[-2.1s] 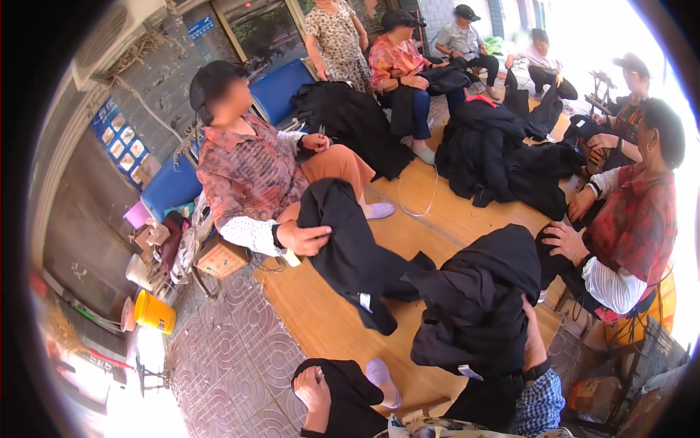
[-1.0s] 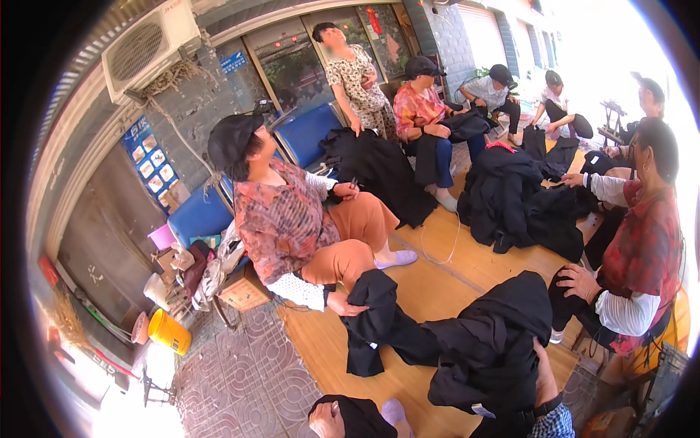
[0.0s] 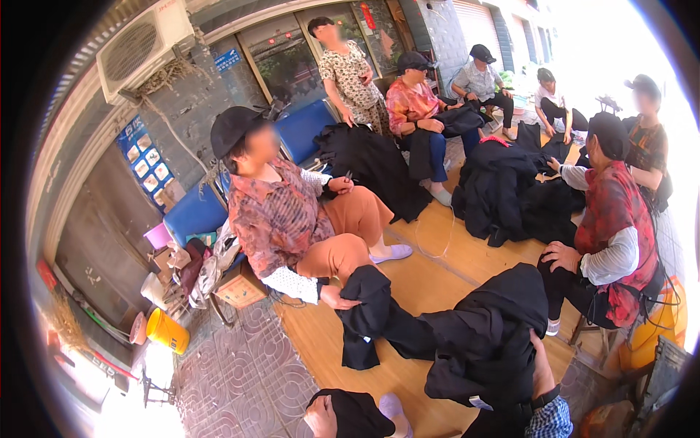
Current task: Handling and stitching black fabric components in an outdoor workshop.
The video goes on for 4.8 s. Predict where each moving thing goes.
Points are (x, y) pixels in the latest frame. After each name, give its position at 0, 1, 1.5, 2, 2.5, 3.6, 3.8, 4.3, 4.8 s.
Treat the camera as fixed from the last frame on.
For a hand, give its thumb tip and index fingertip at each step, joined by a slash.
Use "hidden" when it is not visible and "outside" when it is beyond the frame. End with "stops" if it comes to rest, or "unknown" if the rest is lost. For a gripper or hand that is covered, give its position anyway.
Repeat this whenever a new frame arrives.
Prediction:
left hand: (330, 395)/(328, 398) (321, 404)/(315, 401) (313, 412)/(309, 408) (316, 386)/(310, 384) (324, 388)/(321, 389) (336, 392)/(332, 392) stops
right hand: (534, 328)/(514, 332) (532, 329)/(534, 311) (532, 315)/(511, 317) (543, 317)/(524, 318) (525, 319)/(510, 322) (531, 336)/(521, 328) (523, 346)/(518, 333) (521, 343)/(516, 331) (519, 339)/(512, 327)

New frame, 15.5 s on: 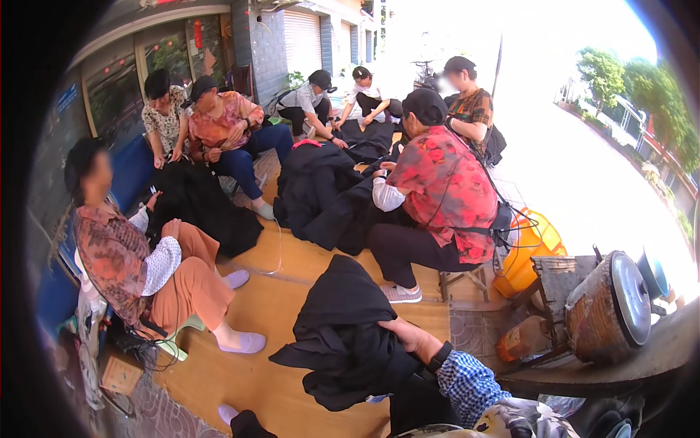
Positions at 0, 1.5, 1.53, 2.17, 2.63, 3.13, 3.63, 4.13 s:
left hand: outside (235, 437)/(228, 437) (236, 437)/(229, 437) outside/(229, 434) outside/(228, 437) outside stops

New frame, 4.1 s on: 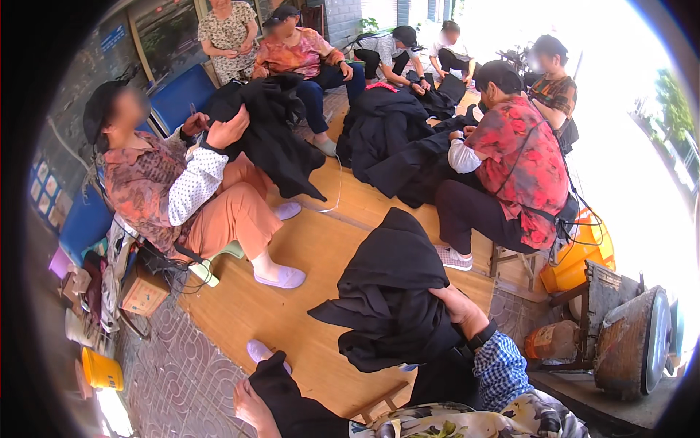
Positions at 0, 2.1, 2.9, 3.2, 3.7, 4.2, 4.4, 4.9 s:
right hand: (428, 286)/(418, 274) (419, 283)/(408, 272) (416, 285)/(407, 274) (416, 286)/(406, 274) (418, 284)/(406, 275) (419, 292)/(407, 283) (423, 295)/(410, 285) (428, 293)/(416, 284)

